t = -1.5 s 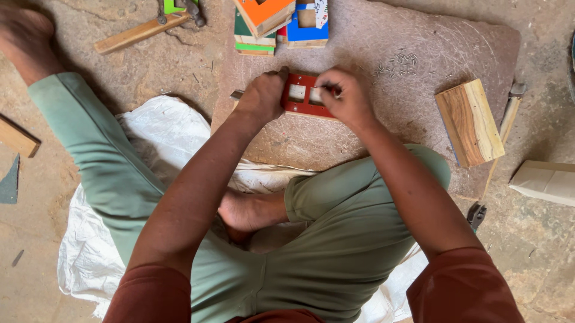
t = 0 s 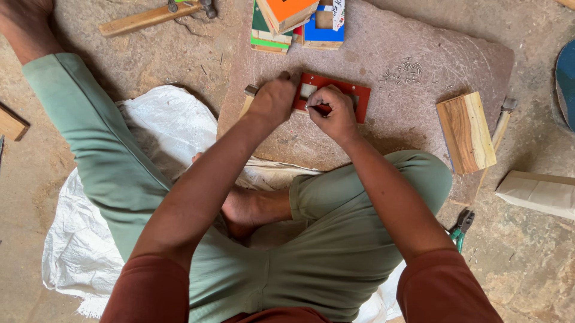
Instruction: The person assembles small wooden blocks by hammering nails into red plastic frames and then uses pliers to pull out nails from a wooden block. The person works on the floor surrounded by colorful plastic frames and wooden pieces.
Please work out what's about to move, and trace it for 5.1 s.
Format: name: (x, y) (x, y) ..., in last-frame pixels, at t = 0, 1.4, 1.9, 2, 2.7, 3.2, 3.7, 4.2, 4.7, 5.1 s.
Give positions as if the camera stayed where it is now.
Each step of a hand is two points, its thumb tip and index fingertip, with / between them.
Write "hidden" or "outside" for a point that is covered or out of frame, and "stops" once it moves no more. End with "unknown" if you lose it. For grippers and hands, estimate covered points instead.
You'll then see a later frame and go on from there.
wooden-handled cross-peen hammer: (246, 106) (283, 133) (282, 133) (280, 129) (277, 136) stops
left hand: (283, 100)/(294, 72) (268, 178)/(275, 146) (267, 180)/(274, 145) (266, 178)/(272, 146) (264, 180)/(270, 147) (265, 181)/(270, 149) (267, 181)/(274, 149) (265, 180)/(273, 149) (263, 181)/(274, 145) (265, 179)/(273, 144)

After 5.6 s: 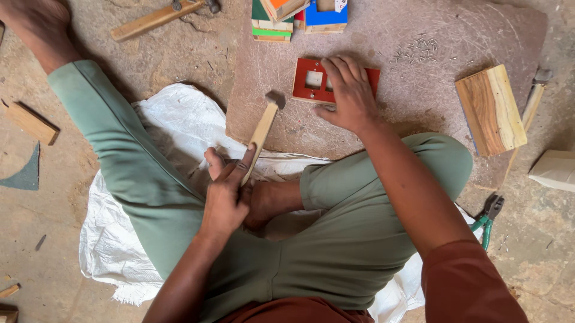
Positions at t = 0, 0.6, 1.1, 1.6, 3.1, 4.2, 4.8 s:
wooden-handled cross-peen hammer: (261, 135) (288, 134) (292, 128) (288, 127) (254, 178) (277, 169) (264, 155)
left hand: (246, 187)/(253, 145) (276, 166)/(279, 140) (277, 164)/(281, 136) (274, 163)/(280, 130) (262, 202)/(248, 165) (295, 193)/(280, 172) (282, 185)/(269, 158)
right hand: (319, 108)/(326, 63) (316, 107)/(329, 82) (315, 106)/(332, 69) (313, 104)/(330, 60) (400, 227)/(412, 217) (399, 213)/(406, 207) (383, 62)/(379, 53)

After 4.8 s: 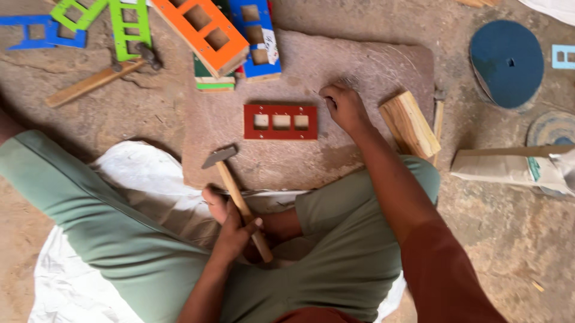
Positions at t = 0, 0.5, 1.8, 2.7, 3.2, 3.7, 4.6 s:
wooden-handled cross-peen hammer: (236, 196) (239, 198) (242, 199) (243, 197) (236, 189) (293, 151) (295, 131)
left hand: (259, 221)/(242, 198) (261, 224)/(239, 199) (265, 222)/(249, 204) (266, 220)/(248, 197) (252, 213)/(236, 186) (282, 188)/(286, 155) (277, 174)/(289, 142)
right hand: (327, 98)/(322, 92) (321, 93)/(317, 90) (309, 117)/(310, 112) (311, 115)/(309, 111) (312, 117)/(318, 107) (312, 115)/(317, 112) (313, 116)/(317, 113)

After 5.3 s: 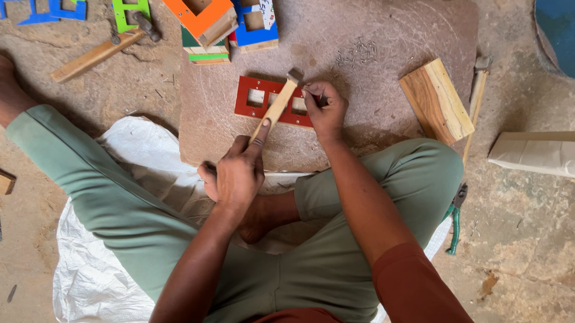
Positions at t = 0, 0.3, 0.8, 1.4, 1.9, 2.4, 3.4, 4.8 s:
wooden-handled cross-peen hammer: (274, 113) (275, 115) (275, 115) (265, 113) (274, 118) (267, 110) (241, 157) (281, 146)
wooden box with dark red plastic frame: (278, 101) (278, 101) (279, 101) (283, 100) (281, 96) (282, 102) (274, 113) (271, 111)
left hand: (254, 158)/(266, 123) (256, 154)/(269, 119) (257, 150)/(270, 115) (248, 154)/(257, 124) (263, 158)/(264, 137) (253, 157)/(254, 124) (242, 193)/(233, 164) (256, 193)/(271, 158)
right hand: (307, 93)/(311, 89) (306, 92)/(311, 89) (307, 91)/(311, 88) (313, 91)/(318, 82) (320, 94)/(319, 86) (301, 112)/(318, 84) (295, 138)/(304, 107) (314, 108)/(303, 103)

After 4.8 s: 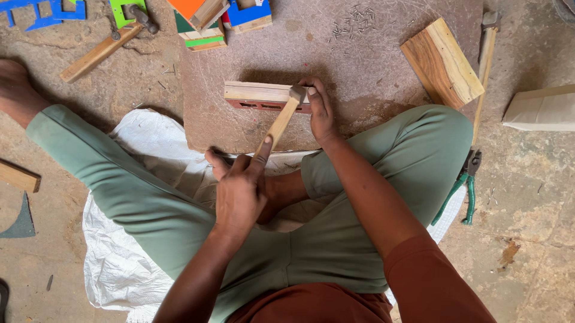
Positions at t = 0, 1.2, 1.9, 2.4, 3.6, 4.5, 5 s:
wooden-handled cross-peen hammer: (277, 129) (274, 128) (253, 134) (210, 153) (192, 153) (184, 178) (180, 167)
wooden box with dark red plastic frame: (268, 96) (268, 95) (268, 98) (227, 102) (219, 101) (236, 105) (238, 110)
left hand: (255, 178)/(267, 141) (253, 170)/(264, 134) (243, 179)/(243, 145) (213, 192)/(203, 160) (195, 196)/(182, 168) (192, 216)/(177, 191) (182, 202)/(167, 177)
right hand: (311, 89)/(300, 85) (314, 87)/(307, 79) (305, 86)/(295, 83) (267, 84)/(260, 85) (261, 85)/(254, 85) (262, 121)/(264, 92) (265, 127)/(264, 103)

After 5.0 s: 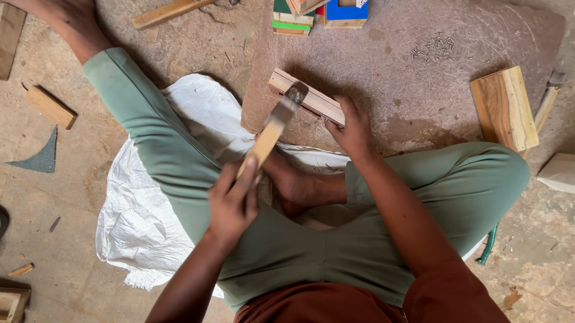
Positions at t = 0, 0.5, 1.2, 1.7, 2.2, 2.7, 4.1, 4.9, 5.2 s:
wooden-handled cross-peen hammer: (268, 139) (296, 143) (308, 151) (312, 160) (311, 158) (291, 150) (257, 196) stops
wooden box with dark red plastic frame: (307, 98) (308, 96) (308, 96) (308, 95) (308, 92) (310, 93) (298, 163) (273, 150) (287, 172)
C-shaped red plastic piece: hidden hidden hidden hidden hidden hidden (338, 183) (352, 134) (352, 134)
left hand: (257, 173)/(258, 146) (276, 178)/(289, 144) (289, 192)/(298, 162) (287, 195)/(302, 165) (290, 195)/(303, 167) (281, 197)/(278, 163) (260, 143)/(257, 128) (255, 120)/(247, 112) (256, 148)/(252, 145)
right hand: (328, 121)/(336, 97) (327, 119)/(336, 95) (328, 120)/(340, 87) (327, 121)/(342, 86) (339, 129)/(338, 86) (346, 102)/(340, 90) (342, 180)/(339, 170) (302, 181)/(320, 138) (280, 176)/(292, 147)

